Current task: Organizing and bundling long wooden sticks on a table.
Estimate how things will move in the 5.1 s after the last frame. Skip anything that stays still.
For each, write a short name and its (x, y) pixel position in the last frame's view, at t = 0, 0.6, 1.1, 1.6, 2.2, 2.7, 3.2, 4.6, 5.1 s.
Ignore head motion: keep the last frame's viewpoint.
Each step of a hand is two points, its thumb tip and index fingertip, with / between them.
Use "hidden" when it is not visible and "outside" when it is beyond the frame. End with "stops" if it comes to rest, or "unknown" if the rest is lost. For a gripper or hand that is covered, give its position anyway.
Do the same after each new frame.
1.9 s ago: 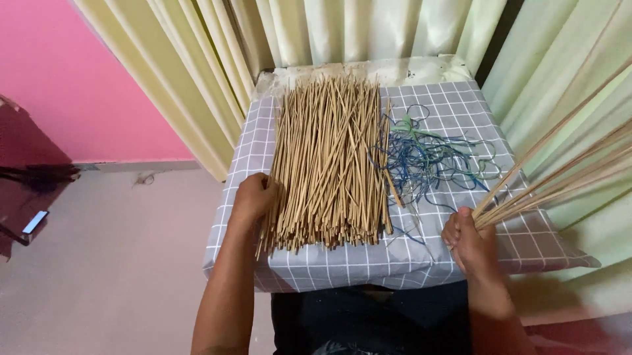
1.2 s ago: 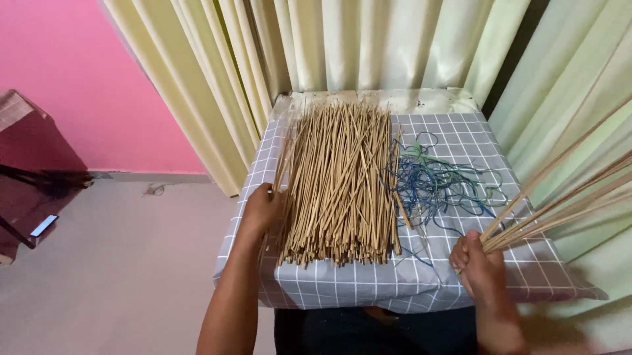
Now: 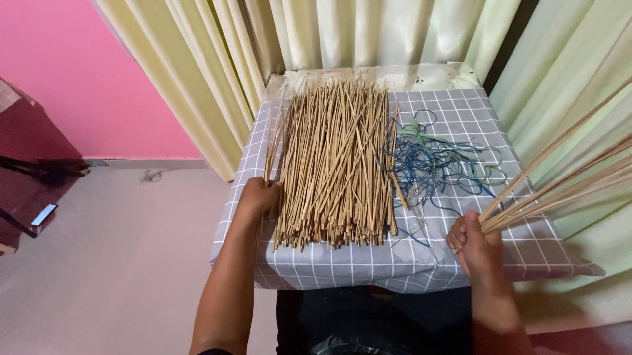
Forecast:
large bundle of wooden sticks: (561, 189) (565, 189) (564, 187) (564, 157) (483, 154) (470, 159) (483, 164) (487, 151) (536, 136)
small bunch of wooden sticks: (273, 153) (261, 139) (200, 89) (242, 101) (368, 125) (372, 135) (379, 137) stops
left hand: (278, 187)/(273, 193) (268, 182)/(267, 185) (246, 164)/(253, 164) (266, 176)/(271, 177) (368, 216)/(379, 212) (367, 225)/(379, 221) (371, 228)/(383, 220) (376, 230)/(379, 233) (376, 230)/(378, 232)
right hand: (474, 209)/(465, 231) (474, 210)/(465, 233) (474, 211)/(465, 234) (477, 201)/(470, 221) (410, 214)/(402, 211) (414, 214)/(396, 218) (421, 216)/(397, 221) (418, 217)/(398, 210) (511, 197)/(465, 195)

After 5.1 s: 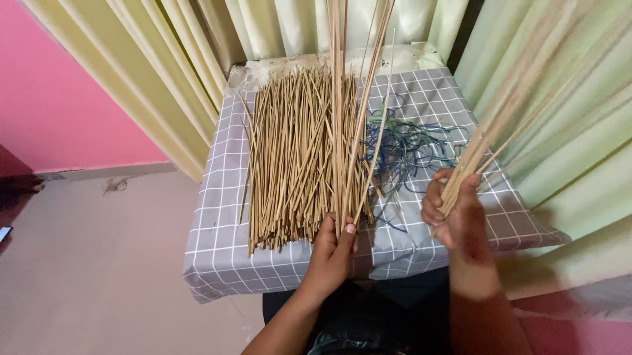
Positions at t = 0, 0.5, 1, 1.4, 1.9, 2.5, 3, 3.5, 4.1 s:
large bundle of wooden sticks: (499, 116) (494, 111) (546, 119) (504, 115) (432, 123) (449, 138) (453, 118) (495, 146) (453, 134)
small bunch of wooden sticks: (348, 128) (350, 124) (350, 120) (352, 125) (359, 130) (363, 134) (366, 128) (342, 131) (355, 139)
left hand: (351, 226)/(354, 227) (351, 225)/(355, 224) (352, 223)/(354, 225) (355, 224)/(357, 224) (360, 228)/(364, 222) (352, 228)/(367, 220) (355, 231)/(361, 243) (343, 227)/(349, 240) (351, 231)/(359, 241)
right hand: (480, 180)/(435, 181) (467, 181)/(436, 189) (456, 177)/(446, 207) (434, 186)/(427, 205) (368, 216)/(361, 214) (369, 212)/(365, 208) (364, 210)/(364, 219) (403, 194)/(397, 214) (388, 204)/(376, 206)

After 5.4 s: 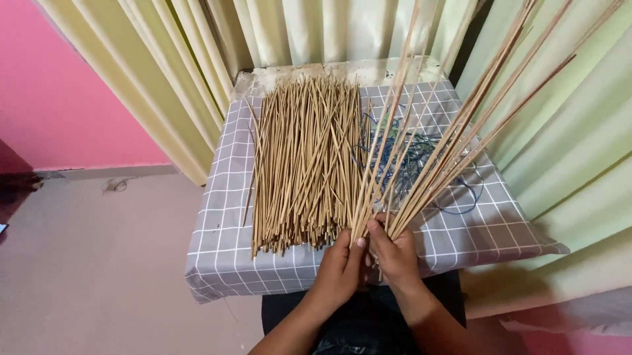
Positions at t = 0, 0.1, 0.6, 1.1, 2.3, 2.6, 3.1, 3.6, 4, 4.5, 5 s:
large bundle of wooden sticks: (456, 140) (456, 140) (467, 150) (482, 149) (481, 154) (477, 153) (475, 156) (504, 170) (542, 162) (484, 116) (500, 127)
small bunch of wooden sticks: (383, 148) (379, 148) (386, 149) (371, 146) (398, 151) (418, 140) (392, 136) hidden hidden hidden hidden
left hand: (362, 240)/(366, 248) (361, 240)/(367, 245) (364, 241)/(369, 242) (356, 238)/(360, 247) (365, 243)/(375, 237) (366, 244)/(370, 257) (372, 249)/(382, 244) (388, 278)/(381, 257) (290, 240)/(293, 231) (263, 186)/(258, 195) (256, 184)/(254, 187)
right hand: (370, 221)/(369, 224) (374, 219)/(370, 221) (374, 221)/(372, 215) (387, 213)/(379, 215) (389, 217)/(380, 214) (379, 221)/(376, 220) (392, 215)/(383, 213) (410, 227)/(405, 252) (515, 147)/(501, 185) (424, 192)/(419, 224) (429, 196)/(427, 221)

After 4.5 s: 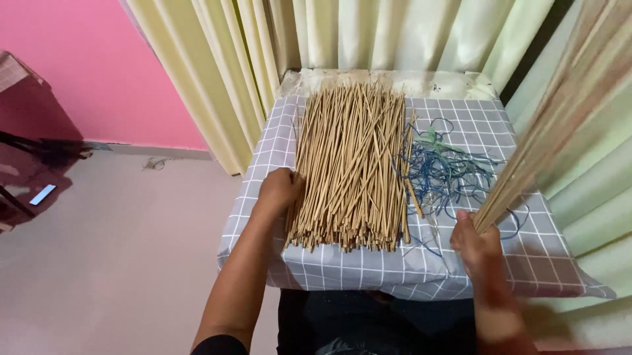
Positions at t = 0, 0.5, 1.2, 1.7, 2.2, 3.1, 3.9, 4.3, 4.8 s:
large bundle of wooden sticks: (543, 138) (560, 151) (563, 155) (563, 157) (560, 164) (569, 170) (533, 172) (516, 164) (518, 162)
small bunch of wooden sticks: (299, 163) (297, 162) (291, 140) (284, 101) (210, 90) (329, 130) (395, 144) (420, 148) (431, 151)
left hand: (301, 180)/(294, 187) (295, 176)/(291, 179) (292, 167)/(286, 172) (293, 151)/(292, 149) (264, 143)/(272, 137) (344, 194)/(355, 201) (383, 225)/(391, 232) (399, 235)/(400, 246) (402, 233)/(403, 247)
right hand: (464, 208)/(455, 240) (469, 212)/(464, 238) (469, 213)/(465, 239) (470, 212)/(464, 240) (470, 213)/(466, 239) (483, 212)/(465, 224) (433, 214)/(422, 215) (411, 219)/(410, 216) (410, 219)/(409, 218)

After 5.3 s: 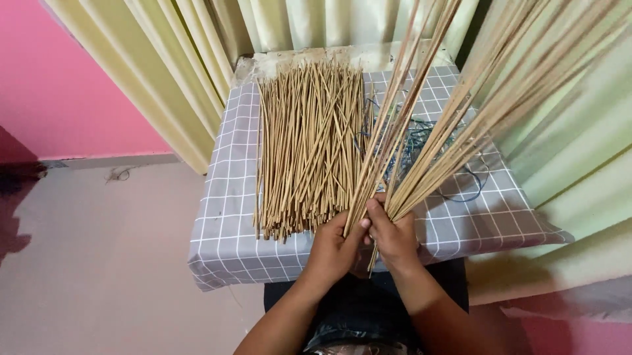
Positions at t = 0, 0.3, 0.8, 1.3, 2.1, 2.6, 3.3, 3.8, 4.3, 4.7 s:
large bundle of wooden sticks: (469, 128) (487, 136) (473, 124) (475, 121) (477, 117) (483, 125) (491, 133) (475, 127) (463, 124) (470, 128)
small bunch of wooden sticks: (387, 128) (370, 117) (380, 119) (395, 122) (394, 114) (362, 116) (376, 132) (389, 127) (411, 137) (393, 125)
left hand: (366, 221)/(367, 234) (359, 214)/(363, 230) (357, 217)/(363, 236) (361, 220)/(365, 242) (364, 221)/(359, 242) (357, 217)/(354, 237) (361, 220)/(362, 240) (361, 222)/(360, 245) (368, 227)/(356, 253) (360, 224)/(356, 250)
right hand: (372, 201)/(373, 199) (386, 194)/(378, 193) (384, 194)/(374, 194) (379, 197)/(376, 200) (377, 197)/(372, 200) (385, 193)/(379, 210) (387, 194)/(385, 200) (379, 198)/(373, 206) stops

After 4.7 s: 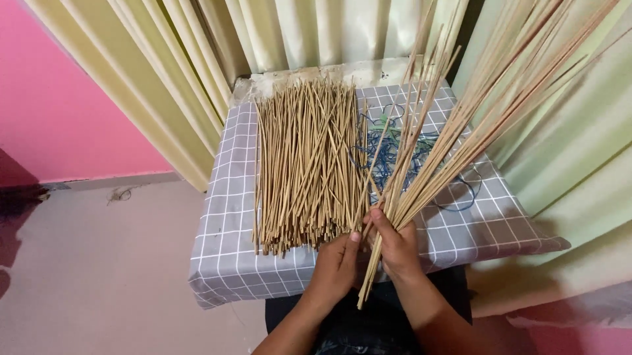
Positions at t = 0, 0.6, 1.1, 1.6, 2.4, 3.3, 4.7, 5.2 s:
large bundle of wooden sticks: (459, 138) (466, 132) (532, 156) (481, 120) (498, 140) (498, 144) (441, 118) (449, 119)
small bunch of wooden sticks: hidden hidden hidden (263, 172) (258, 174) (198, 116) (336, 144) (383, 127)
left hand: (358, 235)/(356, 261) (389, 274)/(371, 270) (294, 232)/(292, 239) (262, 195)/(261, 191) (264, 192)/(254, 204) (232, 178)/(242, 178) (336, 219)/(349, 231) (344, 227)/(354, 243)
right hand: (375, 209)/(371, 213) (391, 218)/(390, 231) (485, 155)/(488, 185) (424, 197)/(425, 216) (431, 195)/(430, 208) (431, 196)/(428, 213) (356, 191)/(354, 190) (357, 194)/(353, 195)

